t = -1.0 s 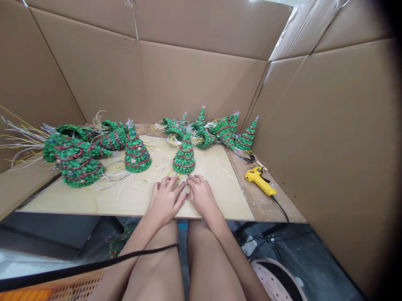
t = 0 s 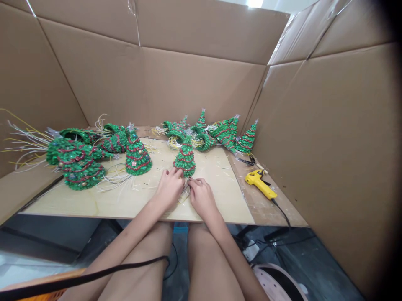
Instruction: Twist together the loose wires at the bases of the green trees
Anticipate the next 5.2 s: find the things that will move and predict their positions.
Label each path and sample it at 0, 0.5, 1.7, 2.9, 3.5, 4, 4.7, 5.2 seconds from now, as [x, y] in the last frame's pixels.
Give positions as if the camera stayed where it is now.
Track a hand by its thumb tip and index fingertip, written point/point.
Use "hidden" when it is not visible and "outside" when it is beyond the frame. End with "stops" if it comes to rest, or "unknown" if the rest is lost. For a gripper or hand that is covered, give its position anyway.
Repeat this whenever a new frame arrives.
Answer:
left hand: [183, 183]/[183, 185] [181, 183]/[183, 183] [175, 189]/[176, 191] [178, 204]/[176, 203] [191, 196]/[190, 197] [187, 194]/[187, 195] stops
right hand: [193, 188]/[186, 183] [193, 187]/[186, 181] [194, 181]/[189, 185] [208, 186]/[207, 184] [197, 200]/[192, 195] [194, 195]/[189, 195] [195, 194]/[191, 197] [193, 197]/[189, 198]

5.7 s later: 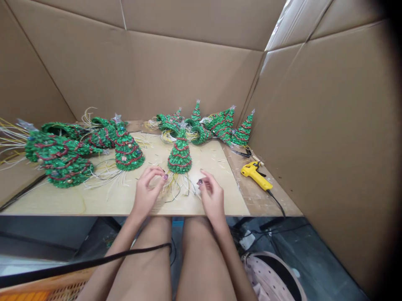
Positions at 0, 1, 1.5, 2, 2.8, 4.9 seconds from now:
left hand: [167, 177]/[167, 180] [179, 196]/[188, 191] [174, 194]/[186, 193] [170, 193]/[176, 198] [168, 189]/[176, 190] [174, 155]/[177, 146]
right hand: [199, 183]/[194, 176] [204, 192]/[198, 185] [197, 193]/[189, 188] [201, 189]/[198, 184] [194, 174]/[202, 159] [187, 146]/[187, 144]

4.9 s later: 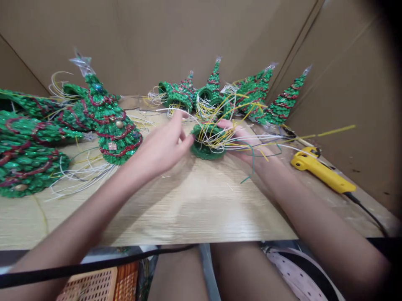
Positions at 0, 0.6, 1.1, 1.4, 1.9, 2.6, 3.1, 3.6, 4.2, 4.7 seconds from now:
small green Christmas tree with loose wires: [208, 140] [212, 137] [212, 139] [214, 139] [215, 137] [213, 137] [214, 135] [212, 133] [211, 134] [214, 132]
left hand: [194, 138]/[198, 123] [202, 127]/[201, 129] [200, 140]/[204, 145] [206, 150]/[204, 154] [207, 146]/[206, 144] [208, 154]/[209, 155] [209, 153]/[209, 155] [207, 156]/[204, 161] [203, 155]/[201, 158] [201, 155]/[201, 158]
right hand: [214, 123]/[212, 121] [226, 109]/[227, 109] [217, 129]/[213, 142] [217, 141]/[224, 150] [218, 156]/[217, 156] [213, 162]/[207, 161] [216, 153]/[204, 142] [213, 152]/[204, 143] [213, 151]/[207, 147] [212, 152]/[209, 146]

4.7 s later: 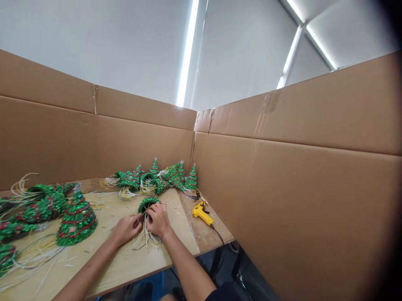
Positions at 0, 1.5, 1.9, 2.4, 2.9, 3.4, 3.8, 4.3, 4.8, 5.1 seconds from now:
left hand: [140, 222]/[140, 224] [137, 220]/[139, 221] [141, 217]/[141, 219] [144, 214]/[144, 214] [150, 211]/[148, 220] [144, 219]/[146, 218] [141, 219]/[143, 216] [143, 216]/[142, 215] [142, 220]/[143, 223] [145, 222]/[142, 228]
right hand: [146, 218]/[145, 215] [148, 207]/[145, 209] [155, 202]/[149, 200] [155, 202]/[150, 200] [154, 203]/[149, 201] [152, 206]/[148, 204] [152, 206]/[147, 205] [150, 209]/[146, 212] [150, 217]/[142, 222] [150, 217]/[142, 222]

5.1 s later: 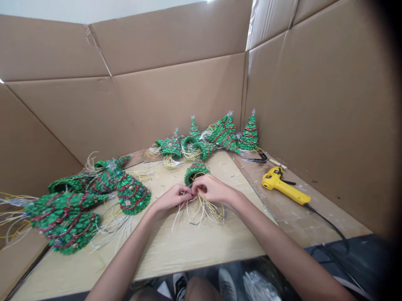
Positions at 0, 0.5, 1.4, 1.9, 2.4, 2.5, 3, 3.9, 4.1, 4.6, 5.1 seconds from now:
left hand: [196, 197]/[194, 203] [198, 192]/[196, 199] [196, 190]/[194, 193] [195, 189]/[191, 194] [191, 192]/[196, 192] [191, 192]/[196, 193] [192, 192]/[198, 193] [197, 198]/[203, 198] [196, 199]/[203, 197] [197, 201]/[205, 199] [201, 202]/[203, 207]
right hand: [201, 190]/[193, 196] [198, 190]/[194, 190] [200, 188]/[194, 191] [206, 198]/[192, 195] [197, 190]/[193, 194] [198, 188]/[193, 192] [197, 185]/[192, 188] stops

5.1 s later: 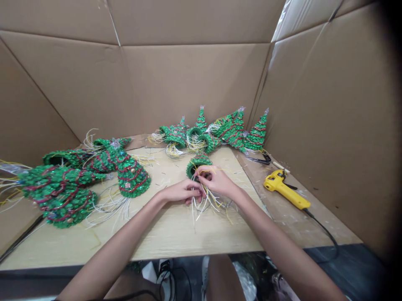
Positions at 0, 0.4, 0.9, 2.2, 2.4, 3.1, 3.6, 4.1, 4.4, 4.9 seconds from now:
left hand: [203, 193]/[204, 199] [200, 187]/[195, 193] [197, 181]/[196, 183] [199, 183]/[197, 183] [197, 182]/[194, 180] [195, 180]/[192, 191] [191, 175]/[191, 186] [198, 184]/[194, 192] [198, 186]/[192, 193] [196, 180]/[194, 189]
right hand: [199, 176]/[195, 178] [203, 180]/[198, 181] [200, 188]/[197, 183] [198, 197]/[193, 198] [199, 197]/[195, 196] [203, 196]/[197, 195] stops

